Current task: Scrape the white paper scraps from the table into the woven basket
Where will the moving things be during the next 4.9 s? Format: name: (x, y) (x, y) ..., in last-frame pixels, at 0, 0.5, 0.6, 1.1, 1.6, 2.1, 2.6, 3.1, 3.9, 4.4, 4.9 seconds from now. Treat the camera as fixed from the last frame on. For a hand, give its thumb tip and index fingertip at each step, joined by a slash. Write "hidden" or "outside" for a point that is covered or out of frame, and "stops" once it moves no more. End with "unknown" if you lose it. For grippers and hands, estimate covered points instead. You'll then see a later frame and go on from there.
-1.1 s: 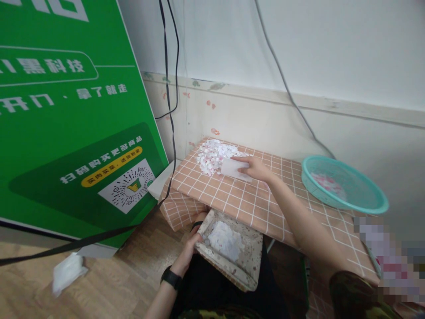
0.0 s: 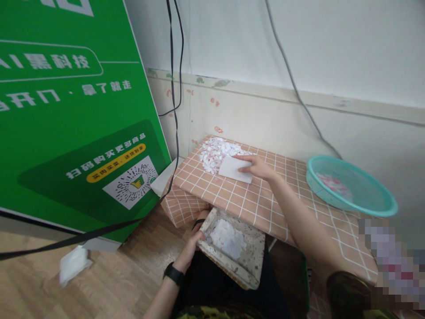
white rectangular scraper card: (235, 169) (235, 168) (239, 168) (239, 176) (224, 187) (275, 187) (255, 182) (252, 178) (248, 177) (246, 175) (249, 183)
right hand: (241, 171)/(232, 158) (242, 171)/(236, 167) (245, 170)/(239, 166) (245, 177)/(238, 171) (228, 188)/(226, 175) (277, 187)/(281, 179) (258, 181)/(259, 170) (255, 177)/(253, 166) (256, 181)/(249, 176) (254, 180)/(247, 176) (256, 189)/(247, 183)

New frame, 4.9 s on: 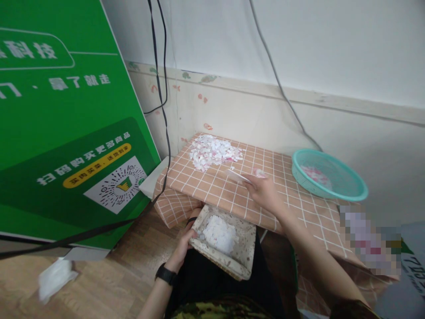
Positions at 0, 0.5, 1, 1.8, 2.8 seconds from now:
white rectangular scraper card: (238, 178) (224, 186) (263, 174) (241, 176) (230, 176)
left hand: (196, 232)/(200, 223) (195, 231)/(199, 223) (196, 231)/(199, 222) (191, 229)/(193, 231) (193, 229)/(197, 229)
right hand: (245, 184)/(236, 178) (231, 199)/(222, 187) (266, 179)/(262, 170) (246, 179)/(239, 178) (234, 178)/(230, 177)

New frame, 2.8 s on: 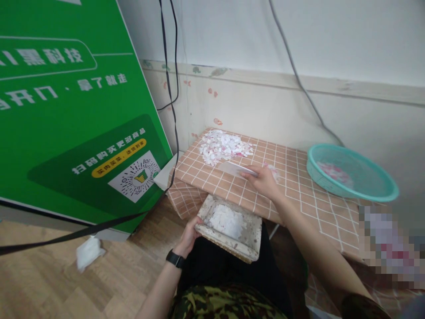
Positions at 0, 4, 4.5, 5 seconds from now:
white rectangular scraper card: (239, 170) (254, 155) (253, 156) (250, 157)
square woven basket: (229, 228) hidden (234, 235) (234, 235)
right hand: (242, 172)/(238, 171) (258, 155)/(252, 153) (258, 155)/(251, 153) (255, 157)/(248, 156)

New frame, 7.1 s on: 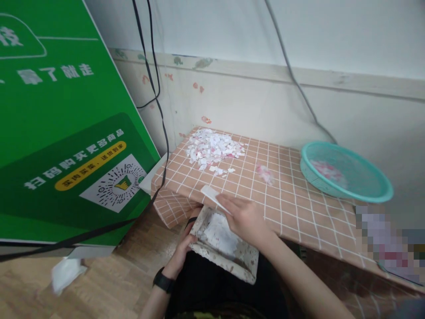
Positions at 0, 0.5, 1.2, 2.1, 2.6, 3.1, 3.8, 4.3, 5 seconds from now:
white rectangular scraper card: (215, 198) (239, 189) (235, 179) (241, 180) (241, 172) (243, 176) (228, 175) (237, 175) (249, 185)
small clump of white paper scraps: (217, 170) (217, 170) (217, 170) (229, 185) (230, 187) stops
right hand: (230, 207)/(217, 195) (252, 204)/(238, 190) (239, 185)/(231, 175) (248, 179)/(237, 178) (248, 173)/(239, 172) (251, 177)/(242, 176) (236, 177)/(228, 176) (244, 176)/(240, 179) (256, 192)/(246, 187)

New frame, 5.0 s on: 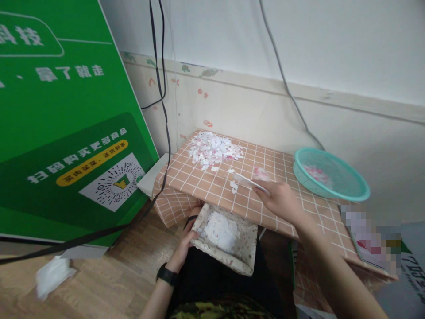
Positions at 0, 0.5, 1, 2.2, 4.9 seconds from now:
white rectangular scraper card: (249, 183) (246, 191) (230, 201) (272, 174) (269, 192)
small clump of white paper scraps: (234, 185) (238, 185) (245, 184) stops
right hand: (256, 190)/(246, 186) (258, 200)/(247, 189) (243, 212)/(231, 199) (277, 180)/(274, 179) (273, 195)/(269, 194)

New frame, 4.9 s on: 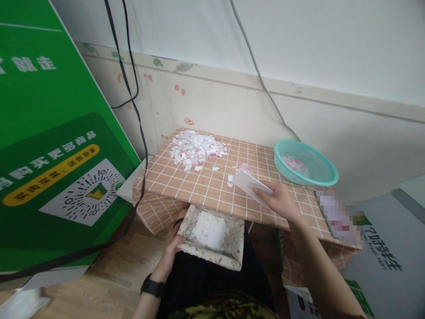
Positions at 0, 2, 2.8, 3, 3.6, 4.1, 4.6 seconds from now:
white rectangular scraper card: (251, 186) (253, 183) (244, 178) (242, 180) (239, 187) stops
small clump of white paper scraps: (230, 181) (230, 181) (230, 181) (230, 181) (226, 190) (224, 189) hidden
left hand: (184, 235)/(186, 222) (184, 234)/(186, 221) (182, 231)/(184, 218) (183, 231)/(187, 221) (182, 231)/(186, 229) (182, 226)/(188, 221) (182, 225)/(188, 216)
right hand: (255, 189)/(251, 188) (257, 191)/(252, 186) (248, 185)/(243, 178) (247, 185)/(240, 178) (245, 191)/(238, 186) (240, 193)/(231, 188) (241, 189)/(234, 185)

